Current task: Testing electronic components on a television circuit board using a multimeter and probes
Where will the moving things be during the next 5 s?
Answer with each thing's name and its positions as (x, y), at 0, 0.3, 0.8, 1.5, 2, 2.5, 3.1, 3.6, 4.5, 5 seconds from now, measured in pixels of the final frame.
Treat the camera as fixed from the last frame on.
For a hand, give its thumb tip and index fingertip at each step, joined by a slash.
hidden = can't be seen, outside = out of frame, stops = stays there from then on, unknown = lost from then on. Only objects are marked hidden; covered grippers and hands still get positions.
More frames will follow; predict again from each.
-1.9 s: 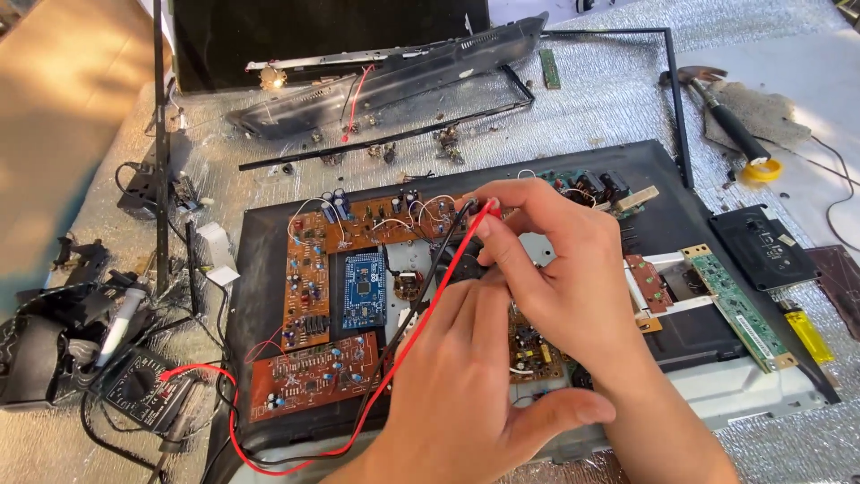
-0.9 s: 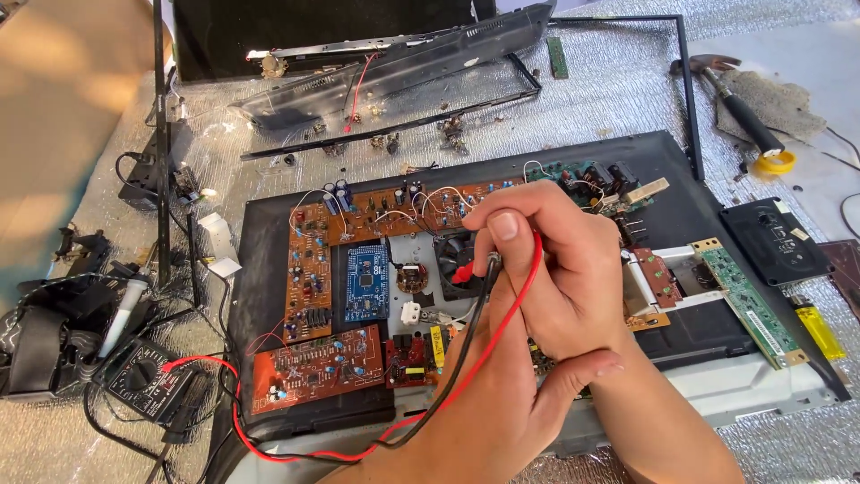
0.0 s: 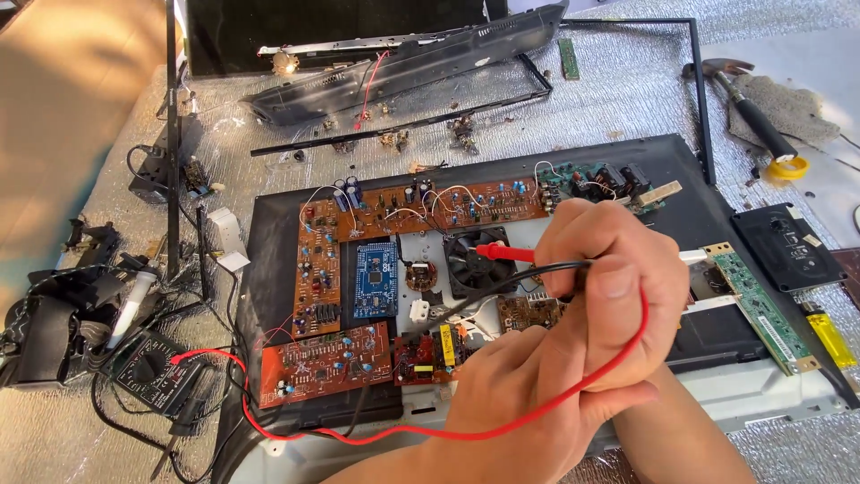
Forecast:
red multimeter probe with lead: (517, 254) (516, 250) (495, 251) (525, 242) (533, 255) (529, 256) (521, 246) (494, 231) (499, 246) (499, 241)
black multimeter probe with lead: (578, 269) (587, 269) (544, 279) (582, 275) (497, 221) (480, 245) (469, 240) (441, 214) (470, 228) (470, 220)
left hand: (648, 393)/(594, 297) (632, 377)/(605, 313) (613, 373)/(553, 319) (635, 389)/(546, 358) (536, 276)/(479, 178) (481, 273)/(487, 200) (458, 252)/(469, 209) (462, 232)/(453, 200) (477, 233)/(475, 223) (474, 228)/(467, 218)
right hand: (603, 250)/(557, 279) (623, 247)/(575, 254) (555, 259)/(519, 274) (604, 249)/(568, 263) (508, 254)/(515, 253) (496, 248)/(486, 239) (488, 261)/(477, 223) (524, 256)/(503, 220) (512, 248)/(497, 224) (516, 245)/(496, 219)

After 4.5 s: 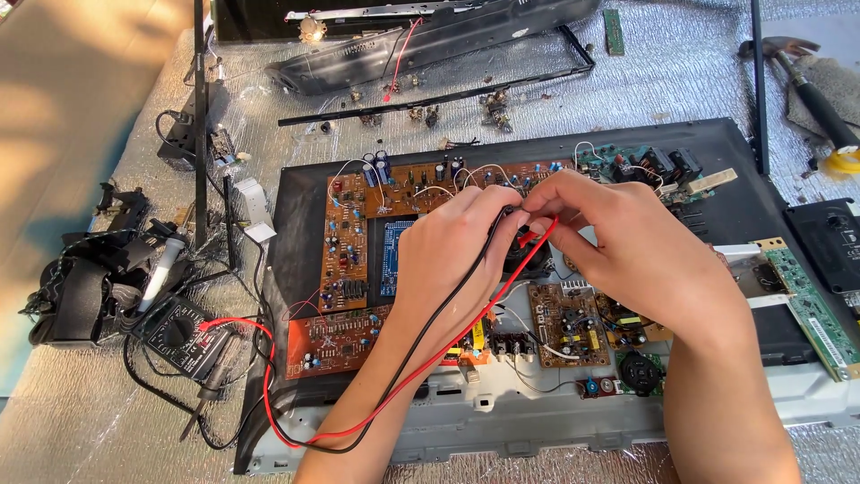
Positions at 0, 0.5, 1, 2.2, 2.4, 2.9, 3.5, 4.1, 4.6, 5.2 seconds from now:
red multimeter probe with lead: (537, 233) (538, 227) (538, 232) (539, 236) (539, 237) (533, 233) (533, 229) (532, 231) (523, 235) (520, 230)
left hand: (518, 218)/(515, 208) (512, 212)/(504, 202) (511, 214)/(503, 206) (512, 217)/(508, 206) (513, 218)/(510, 207) (519, 223)/(511, 211) (522, 224)/(506, 222) (514, 223)/(494, 224) (503, 220)/(483, 221) (504, 217)/(493, 216)
right hand: (552, 236)/(537, 209) (557, 232)/(537, 203) (558, 235)/(539, 206) (559, 238)/(541, 207) (557, 238)/(539, 208) (556, 233)/(536, 217) (548, 228)/(532, 217) (554, 233)/(536, 224) (546, 239)/(525, 226) (540, 236)/(521, 220)

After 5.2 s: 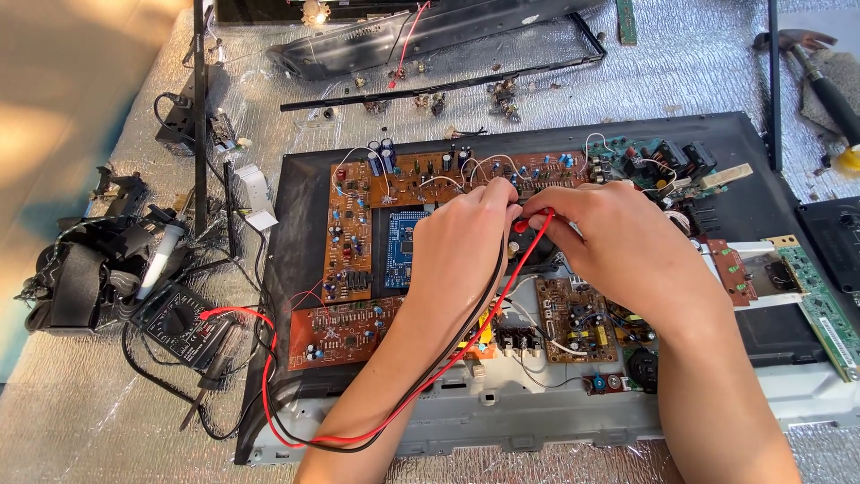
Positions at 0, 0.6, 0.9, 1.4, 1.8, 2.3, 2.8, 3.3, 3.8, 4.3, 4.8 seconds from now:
red multimeter probe with lead: (529, 223) (527, 220) (532, 217) (538, 220) (529, 218) (538, 216) (540, 218) (541, 209) (524, 218) (537, 221) (525, 219)
black multimeter probe with lead: (512, 206) (511, 202) (512, 201) (508, 201) (494, 195) (486, 192) stops
left hand: (514, 210)/(502, 208) (514, 207)/(503, 208) (512, 207)/(502, 205) (510, 206)/(500, 206) (496, 201)/(490, 197) (490, 197)/(483, 194) (481, 193)/(469, 191) stops
right hand: (551, 229)/(531, 213) (545, 228)/(530, 214) (548, 221)/(537, 211) (554, 226)/(540, 219) (547, 223)/(531, 210) (548, 215)/(547, 208) (551, 213)/(551, 210) (552, 215)/(545, 202) (539, 221)/(526, 211) (549, 214)/(545, 208) (537, 217)/(530, 207)

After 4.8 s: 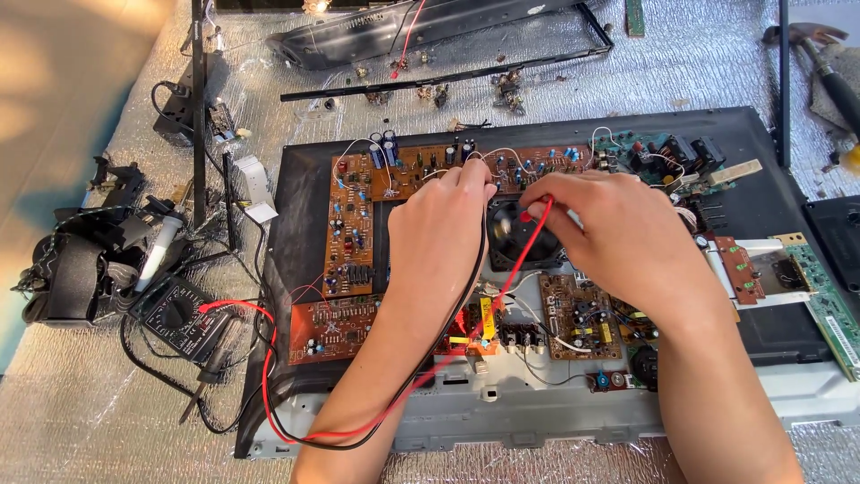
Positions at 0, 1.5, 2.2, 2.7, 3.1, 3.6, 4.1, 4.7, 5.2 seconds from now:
red multimeter probe with lead: (532, 212) (534, 220) (534, 222) (545, 218) (549, 210) (531, 220) (548, 201) (548, 212) (533, 211)

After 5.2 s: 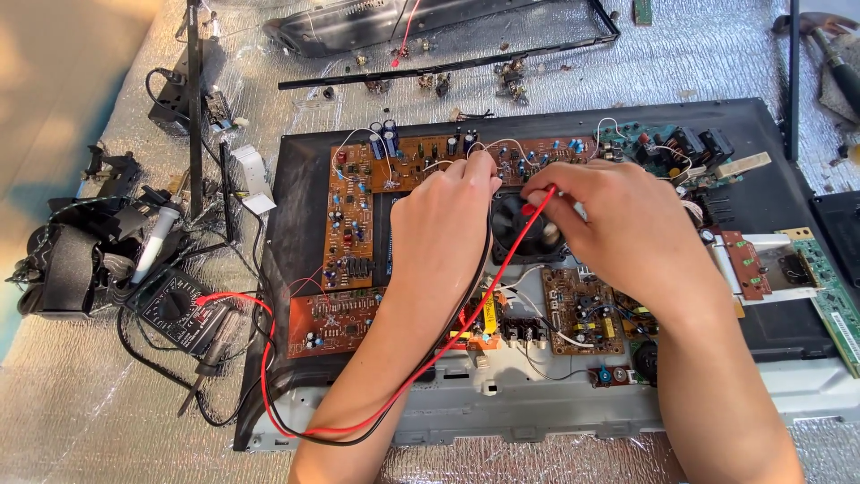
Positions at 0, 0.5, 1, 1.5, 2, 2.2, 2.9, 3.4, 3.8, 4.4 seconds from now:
red multimeter probe with lead: (536, 204) (550, 182) (550, 206) (543, 210) (554, 202) (550, 209) (550, 207) (550, 199) (537, 212) (541, 211)
right hand: (551, 203)/(538, 195) (563, 183)/(558, 168) (567, 203)/(556, 190) (560, 201)/(554, 193) (568, 198)/(563, 188) (566, 201)/(567, 196) (568, 200)/(564, 192) (570, 193)/(563, 182) (553, 208)/(545, 198) (558, 204)/(552, 197)

